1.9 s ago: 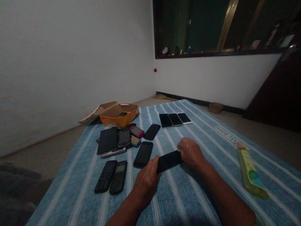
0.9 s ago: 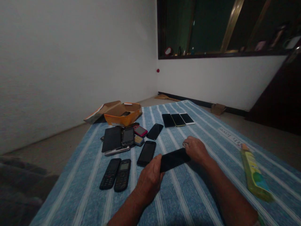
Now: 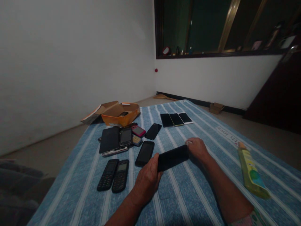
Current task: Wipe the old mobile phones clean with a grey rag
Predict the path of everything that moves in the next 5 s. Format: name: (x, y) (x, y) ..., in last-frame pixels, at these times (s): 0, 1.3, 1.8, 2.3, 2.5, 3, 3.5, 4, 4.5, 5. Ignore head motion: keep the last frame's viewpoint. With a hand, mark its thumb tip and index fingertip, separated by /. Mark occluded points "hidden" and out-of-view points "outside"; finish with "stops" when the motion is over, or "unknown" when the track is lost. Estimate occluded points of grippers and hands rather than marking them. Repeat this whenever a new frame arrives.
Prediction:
small grey rag: (189, 143) (175, 149) (162, 162) (162, 167) (163, 169) (160, 171) (162, 173) (174, 167) (174, 166) (170, 168)
left hand: (158, 169)/(159, 153) (161, 176)/(159, 159) (162, 176)/(159, 160) (162, 176)/(159, 162) (163, 177)/(158, 162) (160, 180)/(160, 164) (163, 183)/(161, 164) stops
right hand: (188, 145)/(185, 148) (179, 149)/(175, 151) (163, 164)/(162, 165) (164, 167)/(163, 168) (164, 171)/(164, 169) (162, 179)/(160, 182) (165, 182)/(164, 187) (179, 170)/(174, 172) (179, 170)/(172, 169) (175, 174)/(167, 172)

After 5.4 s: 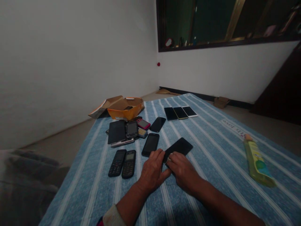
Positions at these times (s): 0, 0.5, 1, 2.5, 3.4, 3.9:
small grey rag: (168, 160) (165, 152) hidden (181, 146) (172, 151) (172, 149)
left hand: (168, 168)/(168, 153) (170, 168)/(166, 150) (169, 167)/(166, 148) (173, 167)/(169, 151) stops
right hand: (171, 167)/(165, 167) (166, 158)/(165, 158) (163, 160)/(161, 161) (184, 149)/(178, 152) (179, 154)/(173, 159) (178, 153)/(171, 155)

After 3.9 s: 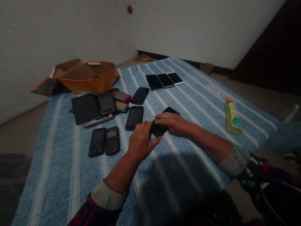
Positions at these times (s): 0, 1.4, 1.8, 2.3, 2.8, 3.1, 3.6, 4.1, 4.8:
small grey rag: (156, 121) (155, 132) (154, 133) (154, 136) (159, 137) (160, 136) (160, 136) (158, 137) (155, 137)
right hand: (163, 124)/(155, 127) (159, 134)/(159, 138) (159, 136)/(159, 141) (157, 138)/(159, 143) (160, 137)/(159, 143) (161, 135)/(162, 142) (161, 135)/(160, 142) (158, 138)/(158, 143) (156, 136)/(154, 142)

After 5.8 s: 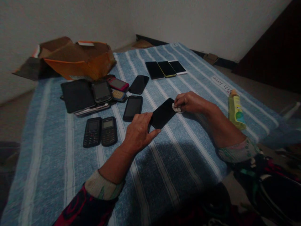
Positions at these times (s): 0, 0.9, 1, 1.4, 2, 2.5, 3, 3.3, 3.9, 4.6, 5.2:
large black smartphone: (163, 114) (169, 106) (170, 105) (162, 116) (162, 115) (169, 105) (163, 115) (160, 116) (168, 106) (163, 115) (160, 114)
small grey rag: (177, 108) (153, 127) (153, 124) (167, 107) (173, 113) (155, 125) (169, 108) (168, 117) (153, 127) (171, 107) (165, 121)
right hand: (178, 110)/(176, 112) (152, 126)/(151, 130) (153, 123)/(151, 127) (170, 106)/(166, 110) (175, 113)/(172, 116) (153, 124)/(155, 129) (173, 107)/(169, 111) (170, 117)/(166, 120) (152, 127)/(153, 131) (175, 106)/(170, 109) (167, 119)/(164, 124)

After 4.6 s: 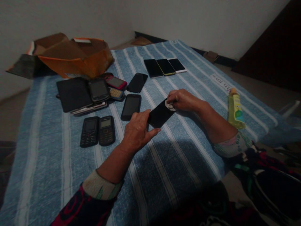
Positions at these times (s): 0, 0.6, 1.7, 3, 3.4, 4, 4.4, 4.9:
large black smartphone: (161, 114) (159, 113) (160, 114) (151, 104) (155, 99) (151, 102) (157, 97) (157, 99)
small grey rag: (170, 105) (164, 120) (168, 106) (158, 103) (167, 97) (156, 103) (172, 91) (174, 92)
left hand: (157, 129)/(151, 111) (158, 129)/(151, 110) (158, 128)/(150, 110) (149, 122)/(148, 102) (147, 121)/(149, 103) (149, 121)/(150, 105) (148, 121)/(149, 103) (147, 121)/(146, 103)
right hand: (174, 105)/(169, 108) (166, 118)/(163, 123) (173, 104)/(169, 109) (161, 102)/(153, 104) (172, 96)/(163, 96) (161, 103)/(154, 104) (172, 92)/(167, 89) (172, 92)/(169, 90)

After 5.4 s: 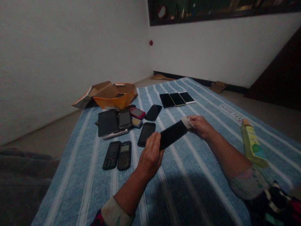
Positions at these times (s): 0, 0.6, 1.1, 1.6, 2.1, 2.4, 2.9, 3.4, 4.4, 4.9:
large black smartphone: (173, 134) (174, 133) (156, 143) stops
small grey rag: (188, 122) (188, 120) (180, 121) (154, 135) (158, 129) (162, 127) (157, 128) (168, 117) (161, 119) (160, 126)
left hand: (161, 148)/(161, 133) (161, 146)/(160, 130) (165, 147)/(160, 130) (149, 139)/(152, 128) (149, 129)/(152, 126) (153, 125)/(156, 128) (151, 126)/(154, 131) (153, 125)/(153, 130) (153, 123)/(158, 122) (156, 124)/(158, 121)
right hand: (185, 124)/(182, 120) (185, 123)/(184, 116) (181, 122)/(176, 116) (158, 132)/(146, 133) (154, 128)/(154, 124) (158, 126)/(157, 121) (161, 125)/(154, 122) (165, 117)/(163, 116) (166, 117)/(157, 114) (163, 123)/(154, 123)

